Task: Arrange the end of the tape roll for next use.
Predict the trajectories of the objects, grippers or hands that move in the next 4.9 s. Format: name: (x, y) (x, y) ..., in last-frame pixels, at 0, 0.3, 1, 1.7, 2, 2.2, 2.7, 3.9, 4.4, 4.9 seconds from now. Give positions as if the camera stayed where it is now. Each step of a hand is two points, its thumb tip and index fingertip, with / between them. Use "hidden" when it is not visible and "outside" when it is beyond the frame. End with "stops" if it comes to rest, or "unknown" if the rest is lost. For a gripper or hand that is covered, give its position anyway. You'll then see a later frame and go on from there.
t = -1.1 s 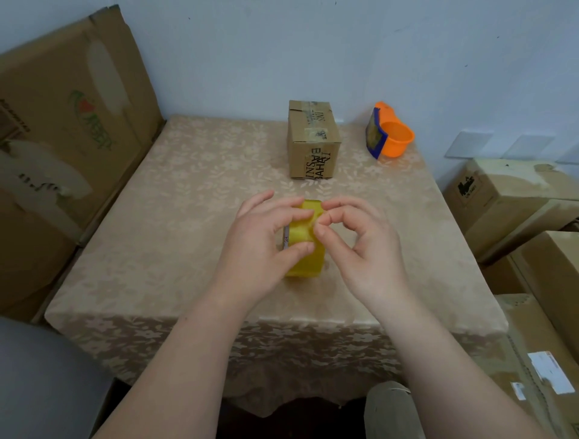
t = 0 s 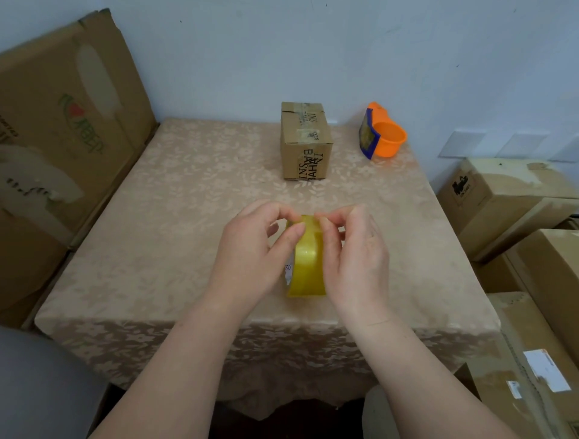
left hand: (304, 225)/(305, 221) (296, 222)/(294, 226) (296, 222)/(297, 223) (297, 222)/(304, 208) (296, 225)/(300, 209) (297, 223)/(301, 207) (297, 223)/(299, 219) (305, 216)/(306, 218) (302, 207)/(299, 211) (314, 242)/(297, 205)
right hand: (325, 221)/(326, 223) (318, 218)/(322, 223) (316, 220)/(321, 219) (317, 222)/(313, 209) (316, 221)/(313, 207) (316, 219)/(314, 210) (317, 215)/(314, 218) (315, 216)/(312, 220) (322, 211)/(317, 215) (298, 224)/(316, 215)

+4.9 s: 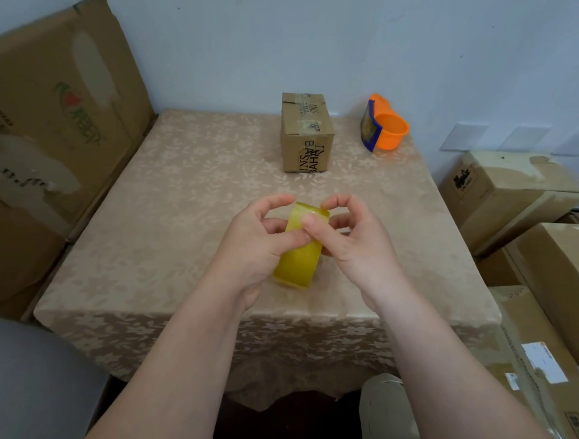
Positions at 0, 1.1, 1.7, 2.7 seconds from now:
yellowish packing tape roll: (300, 245) (318, 228) (345, 201) (366, 174)
small teal box cutter: (363, 230) (363, 230) (363, 230) (420, 188)
left hand: (315, 234)/(298, 197) (328, 232)/(314, 190) (346, 224)/(349, 209) (367, 192)/(372, 180)
right hand: (300, 216)/(317, 206) (329, 197)/(331, 177) (374, 200)/(372, 187) (426, 187)/(423, 180)

